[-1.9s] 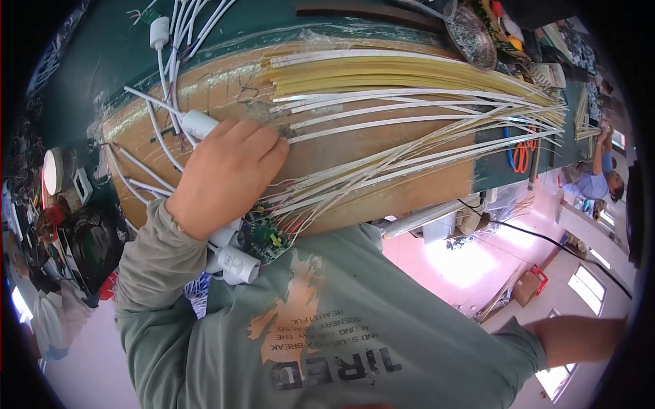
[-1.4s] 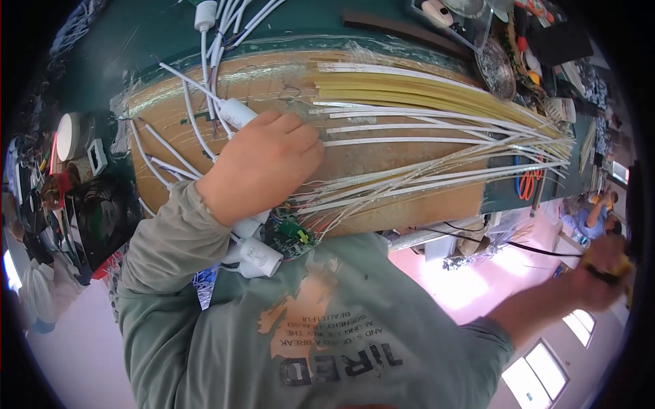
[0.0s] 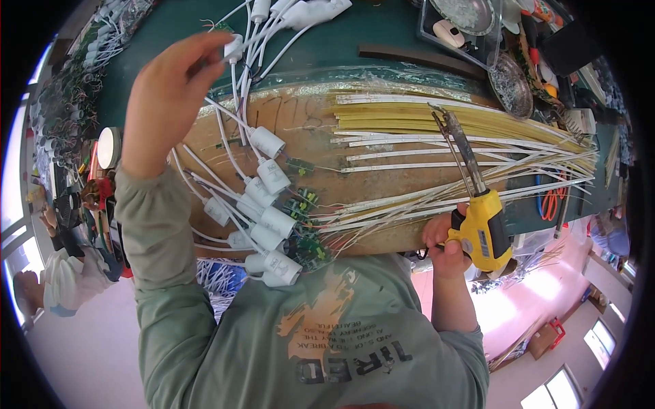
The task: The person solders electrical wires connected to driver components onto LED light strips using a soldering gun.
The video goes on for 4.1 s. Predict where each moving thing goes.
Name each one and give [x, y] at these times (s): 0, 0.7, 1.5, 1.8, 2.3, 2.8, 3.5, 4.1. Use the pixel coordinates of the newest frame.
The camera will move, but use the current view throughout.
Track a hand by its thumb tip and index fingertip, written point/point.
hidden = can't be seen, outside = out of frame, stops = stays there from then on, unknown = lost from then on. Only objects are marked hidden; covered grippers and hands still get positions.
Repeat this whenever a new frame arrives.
yellow soldering gun: [484, 223] [481, 224] [479, 226] [468, 231] [434, 242] [436, 237] [440, 239] [445, 240]
white end cap with driver board and cable: hidden hidden [263, 120] [266, 122] [274, 126] stops
left hand: [211, 71]/[221, 46] [308, 83]/[305, 65] [332, 146]/[337, 134] [334, 152]/[338, 142] [332, 163]/[341, 155] stops
right hand: [452, 247]/[458, 198] [449, 246]/[460, 197] [443, 249]/[452, 197] [433, 260]/[440, 208] [403, 270]/[410, 261] [404, 264]/[409, 257] [405, 265]/[409, 260] [412, 267]/[413, 250]

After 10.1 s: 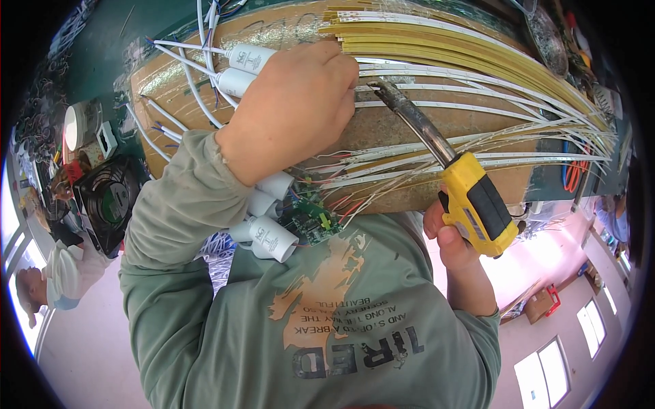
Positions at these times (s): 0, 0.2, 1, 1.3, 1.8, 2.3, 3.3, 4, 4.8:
yellow soldering gun: [476, 198] [487, 198] [500, 190] [500, 190] [498, 188] [496, 187] [496, 187] [491, 187] [468, 183]
white end cap with driver board and cable: [236, 83] [236, 83] [236, 83] [236, 83] [247, 96] [251, 97] [251, 97] hidden hidden
white end cap with driver board and cable: [252, 58] [252, 59] [253, 61] [253, 61] [265, 76] [247, 65] stops
white LED strip: [439, 104] [439, 104] [439, 104] [439, 104] [448, 133] [451, 130] [451, 130] [451, 130] hidden
white LED strip: [439, 88] [439, 88] [439, 88] [458, 91] [446, 123] stops
right hand: [434, 230]/[435, 213] [444, 235]/[449, 178] [466, 226]/[461, 161] [465, 225]/[461, 162] unknown

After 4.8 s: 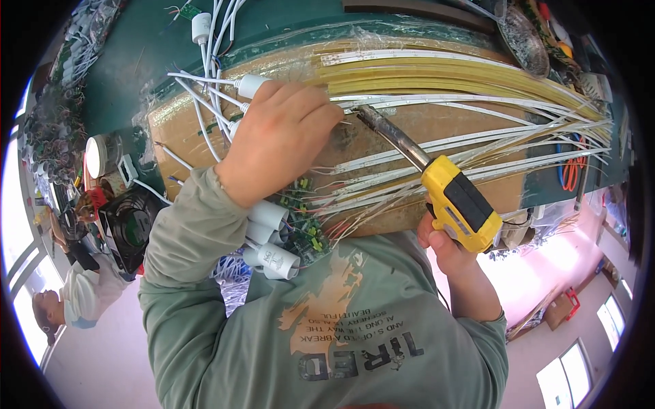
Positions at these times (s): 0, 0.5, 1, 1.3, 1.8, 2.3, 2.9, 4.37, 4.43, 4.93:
right hand: [425, 238]/[430, 193] [427, 232]/[431, 196] [427, 231]/[434, 197] [436, 240]/[433, 195] [429, 243]/[431, 226] [427, 241]/[428, 225] [425, 237]/[426, 223] [429, 237]/[427, 225] [431, 238]/[429, 226] [431, 240]/[430, 231]

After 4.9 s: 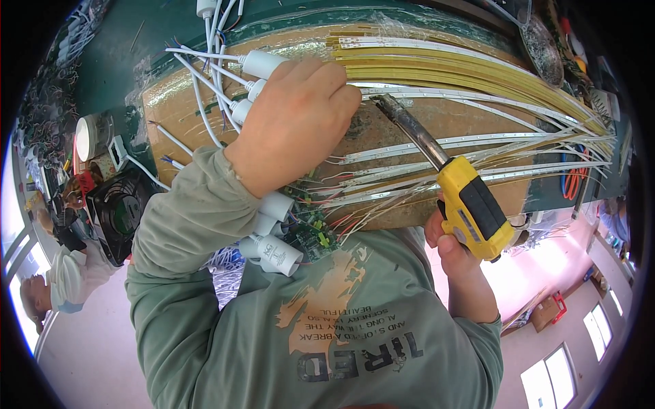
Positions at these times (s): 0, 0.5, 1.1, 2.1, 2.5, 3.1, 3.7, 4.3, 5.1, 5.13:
yellow soldering gun: [472, 202] [470, 200] [468, 200] [468, 202] [477, 204] [480, 207] [482, 206] stops
white end cap with driver board and cable: [263, 64] [262, 64] [263, 63] [263, 64] [264, 64] [264, 64] [261, 64] [253, 104] stops
white LED strip: [448, 94] [448, 94] [448, 94] [448, 94] [448, 94] [448, 94] [449, 96] [441, 132] [433, 132] [433, 132]
left hand: [337, 109]/[346, 99] [338, 109]/[347, 99] [346, 107]/[348, 97] [345, 108]/[348, 98] [346, 108]/[348, 98] [344, 107]/[349, 97] [340, 109]/[345, 96] [328, 185]/[348, 163] [250, 69]/[241, 61] [244, 54]/[236, 47]
right hand: [436, 239]/[434, 229] [432, 239]/[440, 192] [432, 234]/[434, 196] [429, 236]/[429, 219] [436, 240]/[440, 204] [435, 246]/[443, 189] [440, 244]/[446, 182] [448, 246]/[450, 183] stops

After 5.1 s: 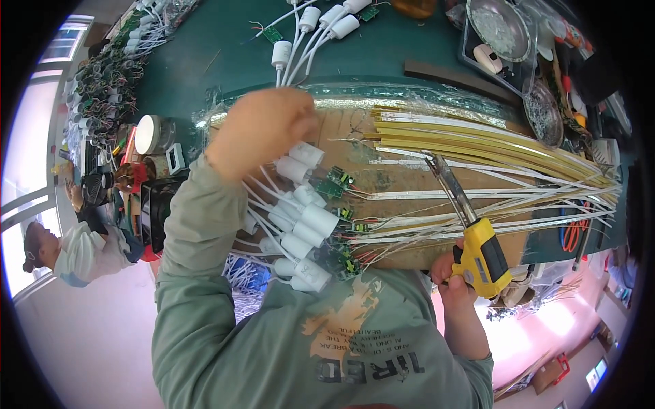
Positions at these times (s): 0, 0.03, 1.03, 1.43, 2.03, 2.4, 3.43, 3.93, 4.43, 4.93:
yellow soldering gun: [483, 255] [483, 254] [483, 253] [484, 254] [484, 253] [480, 254] [454, 245] [462, 244] stops
white end cap with driver board and cable: [281, 54] [281, 54] [254, 26] [310, 100] [306, 113] [303, 120] stops
left hand: [310, 122]/[303, 114] [307, 109]/[300, 100] [254, 45]/[240, 19] [285, 103]/[308, 83] [367, 146]/[372, 136] [355, 158]/[364, 153] [350, 162]/[361, 157] stops
right hand: [451, 283]/[458, 234] [451, 283]/[458, 234] [451, 282]/[456, 233] [451, 282]/[457, 234] [451, 282]/[458, 233] [445, 284]/[453, 234] [417, 276]/[430, 243] [425, 275]/[428, 258] [429, 277]/[430, 258] [425, 276]/[436, 235]

